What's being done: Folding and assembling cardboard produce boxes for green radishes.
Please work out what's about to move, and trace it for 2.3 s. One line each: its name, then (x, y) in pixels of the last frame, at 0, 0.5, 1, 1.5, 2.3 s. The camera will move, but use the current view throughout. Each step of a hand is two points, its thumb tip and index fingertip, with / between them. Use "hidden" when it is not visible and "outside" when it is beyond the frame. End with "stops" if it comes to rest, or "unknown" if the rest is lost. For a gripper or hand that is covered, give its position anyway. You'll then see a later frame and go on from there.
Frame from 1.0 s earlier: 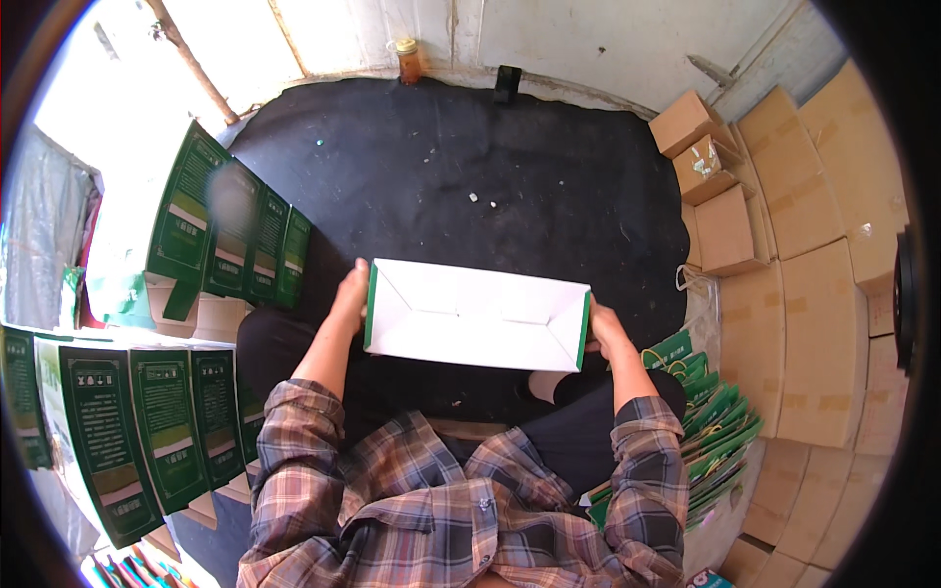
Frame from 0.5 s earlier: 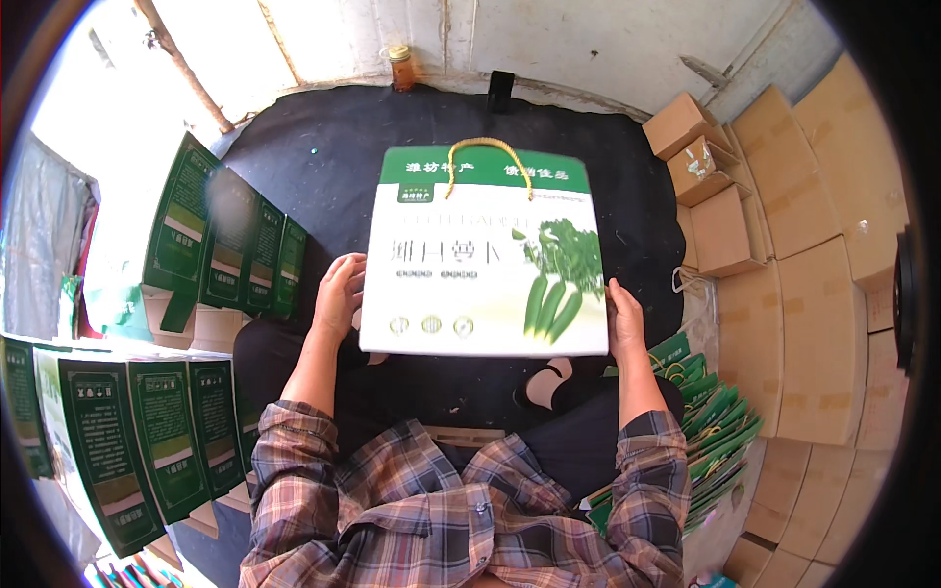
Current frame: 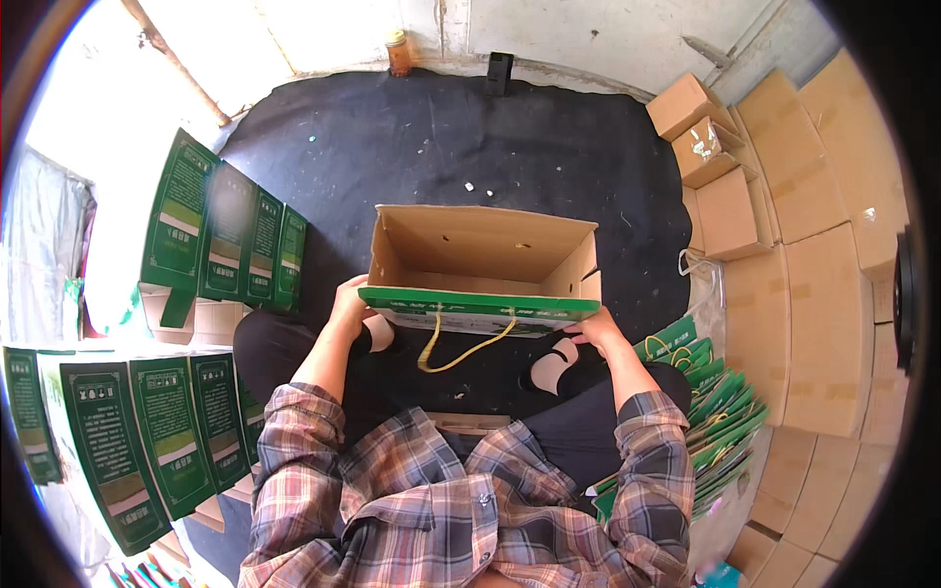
green and white cardboard radish box: (481, 270) (482, 288) stops
left hand: (379, 281)/(383, 277) (387, 298)/(385, 270) (396, 325)/(388, 278) (400, 336)/(392, 284) (417, 326)/(420, 284)
right hand: (572, 319)/(566, 308) (583, 303)/(579, 288) (572, 320)/(573, 302) (561, 301)/(563, 291) (545, 344)/(545, 295)

